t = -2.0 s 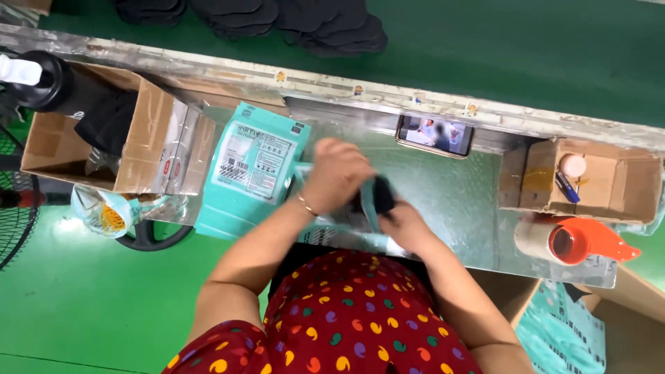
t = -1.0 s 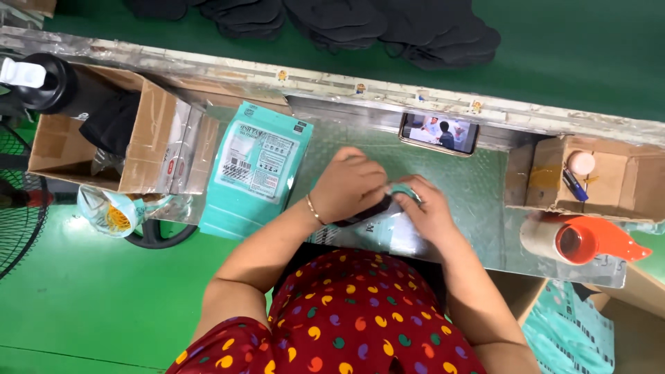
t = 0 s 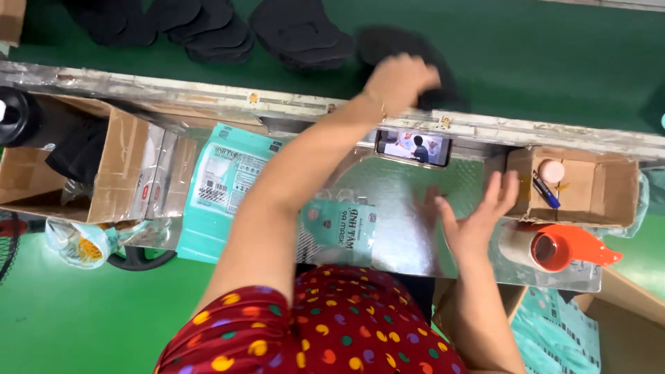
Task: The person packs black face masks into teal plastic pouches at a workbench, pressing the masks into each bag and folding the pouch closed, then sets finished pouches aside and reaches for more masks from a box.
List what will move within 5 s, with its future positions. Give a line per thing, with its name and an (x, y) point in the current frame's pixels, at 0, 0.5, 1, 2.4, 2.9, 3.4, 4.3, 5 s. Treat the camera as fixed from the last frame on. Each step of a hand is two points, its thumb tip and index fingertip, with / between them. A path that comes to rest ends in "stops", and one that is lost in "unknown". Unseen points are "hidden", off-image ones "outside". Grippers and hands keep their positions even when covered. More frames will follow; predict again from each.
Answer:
stack of black masks: (410, 64) (374, 209) (358, 205) (362, 214) (384, 196) (365, 198) (337, 233) hidden
teal plastic pouch: (229, 181) (229, 181) (229, 181) (242, 173) (293, 192) (318, 217) (340, 230) hidden
left hand: (417, 99)/(433, 90) (352, 218)/(356, 178) (346, 218)/(348, 168) (268, 144)/(261, 142) (326, 219)/(336, 214) (326, 184)/(322, 183) (353, 211)/(348, 206) (373, 75)/(370, 39)
right hand: (441, 194)/(485, 171) (364, 226)/(398, 177) (362, 223)/(378, 188) (369, 214)/(374, 202) (367, 213)/(370, 204) (363, 222)/(362, 201) (359, 213)/(360, 206) (514, 177)/(515, 160)

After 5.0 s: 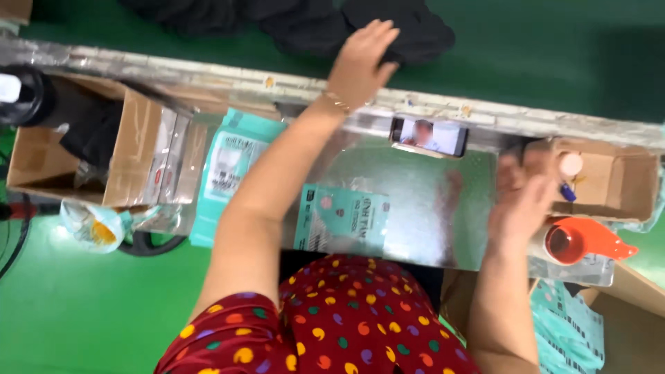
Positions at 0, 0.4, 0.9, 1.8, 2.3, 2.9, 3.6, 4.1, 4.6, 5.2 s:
stack of black masks: (405, 29) (444, 60) (390, 202) (396, 196) (386, 197) (389, 197) (396, 191) (374, 188) (346, 204) (358, 221)
teal plastic pouch: (233, 168) (233, 168) (233, 168) (258, 168) (262, 166) (261, 159) (313, 176) (335, 213) (342, 208) (357, 223)
left hand: (393, 67)/(392, 29) (426, 82)/(441, 60) (375, 222)/(380, 160) (266, 137)/(258, 131) (266, 132)/(256, 124) (260, 127)/(250, 126) (347, 202)/(360, 197) (342, 170)/(341, 169) (350, 179)/(344, 174) (364, 202)/(360, 196)
right hand: (538, 177)/(538, 159) (458, 191)/(489, 175) (380, 209)/(410, 171) (398, 200)/(395, 187) (389, 204)/(389, 186) (390, 207)/(389, 192) (374, 203)/(372, 196) (375, 215)/(375, 200) (369, 226)/(372, 210) (377, 211)/(384, 206)

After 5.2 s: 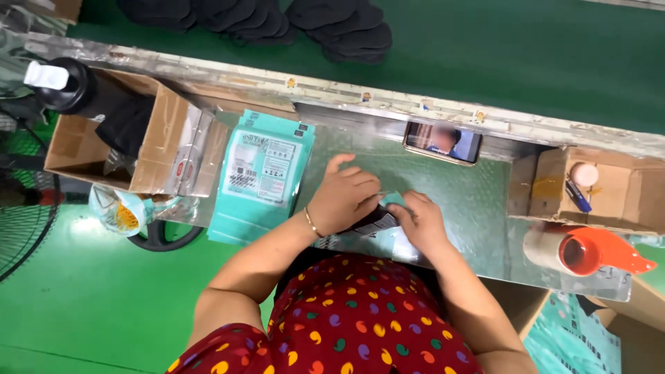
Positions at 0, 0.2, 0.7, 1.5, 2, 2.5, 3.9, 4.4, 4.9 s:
stack of black masks: (343, 29) (343, 29) (342, 8) (406, 197) (390, 211) (395, 191) (371, 204) (355, 222) (354, 216)
teal plastic pouch: (263, 168) (263, 168) (263, 168) (263, 168) (263, 168) (273, 158) (351, 212) (356, 219) (358, 213)
left hand: (379, 199)/(376, 193) (375, 188)/(373, 183) (365, 54)/outside (384, 229)/(389, 164) (343, 193)/(354, 174) (284, 127)/(272, 119) (365, 179)/(365, 182) (376, 202)/(370, 195) (371, 195)/(366, 185)
right hand: (391, 210)/(398, 205) (400, 206)/(406, 204) (496, 181)/(496, 169) (397, 210)/(420, 174) (397, 208)/(396, 185) (391, 199)/(399, 171) (376, 214)/(372, 205) (385, 210)/(390, 194) (390, 208)/(398, 205)

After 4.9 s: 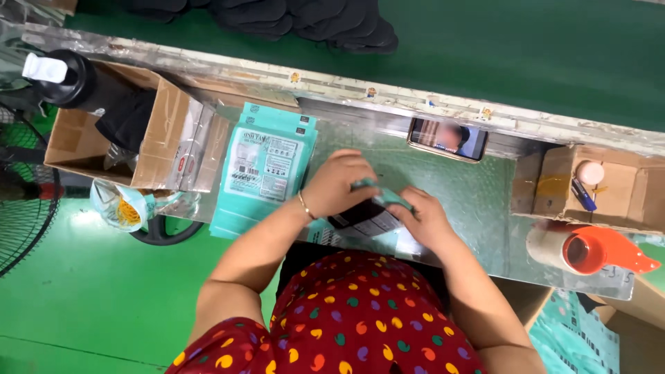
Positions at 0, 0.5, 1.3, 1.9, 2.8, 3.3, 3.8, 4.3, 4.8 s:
stack of black masks: (345, 24) (345, 13) (411, 189) (413, 205) (397, 189) (380, 205) (399, 197) (395, 201) (395, 193)
single black mask: hidden hidden (389, 54) (441, 88) hidden hidden hidden hidden hidden
teal plastic pouch: (264, 166) (264, 166) (264, 166) (264, 166) (264, 166) (264, 166) (264, 166) (275, 152) (295, 130)
left hand: (376, 193)/(371, 182) (372, 57)/outside (391, 183)/(403, 146) (401, 73)/(411, 63) (370, 217)/(380, 153) (359, 204)/(372, 171) (309, 147)/(310, 139) (283, 124)/(274, 115) (320, 152)/(325, 147)
right hand: (394, 206)/(402, 203) (518, 175)/(524, 159) (407, 206)/(408, 196) (418, 210)/(421, 193) (396, 204)/(441, 167) (382, 213)/(383, 189) (389, 201)/(384, 182) (386, 196)/(389, 179) (388, 197)/(387, 172)

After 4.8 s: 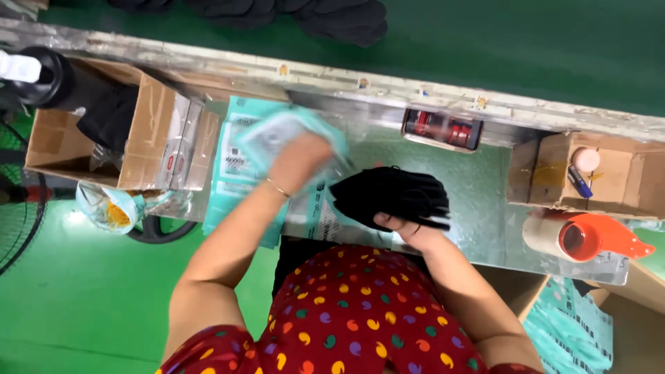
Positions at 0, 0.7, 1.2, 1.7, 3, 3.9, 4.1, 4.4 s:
stack of black masks: (393, 197) (421, 177) (388, 180) (353, 196) (557, 130) hidden hidden hidden
teal plastic pouch: (288, 140) (337, 162) (345, 200) (352, 201) (569, 121) hidden hidden hidden
stack of black masks: (341, 21) (341, 21) (341, 21) (341, 21) (341, 21) (397, 191) (392, 194) (390, 200)
left hand: (316, 155)/(321, 150) (352, 200)/(363, 195) (354, 161)/(349, 160) (365, 158)/(357, 160) (358, 93)/(350, 65) (367, 197)/(377, 170) (373, 213)/(383, 157) (373, 217)/(380, 165)
right hand: (385, 200)/(384, 175) (397, 185)/(400, 181) (384, 200)/(383, 186) (376, 216)/(375, 205) (549, 174)/(542, 175) (393, 211)/(400, 185) (391, 216)/(427, 167) (388, 200)/(399, 174)

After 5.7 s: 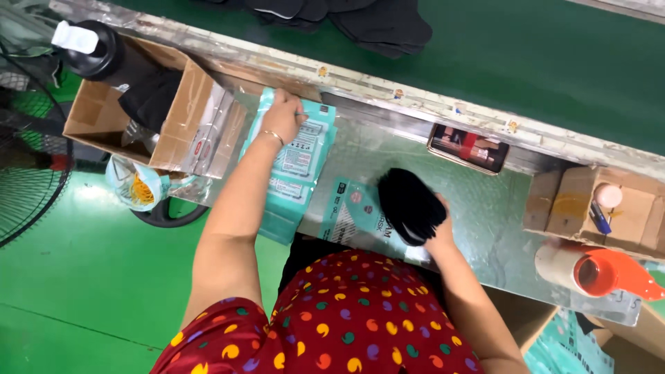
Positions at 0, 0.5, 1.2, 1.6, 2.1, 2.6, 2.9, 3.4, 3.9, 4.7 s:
stack of black masks: (412, 206) (425, 188) (398, 205) (379, 217) (380, 218) (664, 133) hidden hidden hidden hidden
teal plastic pouch: (296, 148) (352, 171) (375, 216) (385, 215) (388, 217) (658, 140) hidden hidden hidden hidden
stack of black masks: (382, 26) (382, 26) (382, 26) (382, 26) (382, 26) (382, 26) (381, 16) (413, 182) (413, 192) (412, 194)
left hand: (305, 120)/(298, 114) (364, 199)/(376, 190) (403, 194)/(400, 191) (401, 200)/(391, 191) (396, 199)/(396, 190) (387, 77)/(375, 19) (375, 58)/(376, 16) (383, 195)/(397, 152) (389, 194)/(408, 148) (396, 219)/(425, 170)
right hand: (409, 211)/(413, 195) (401, 196)/(404, 181) (383, 221)/(382, 218) (401, 208)/(407, 185) (404, 208)/(406, 205) (583, 191)/(575, 174) (481, 199)/(495, 184) (400, 211)/(431, 173) (407, 205)/(442, 168) (395, 209)/(423, 171)

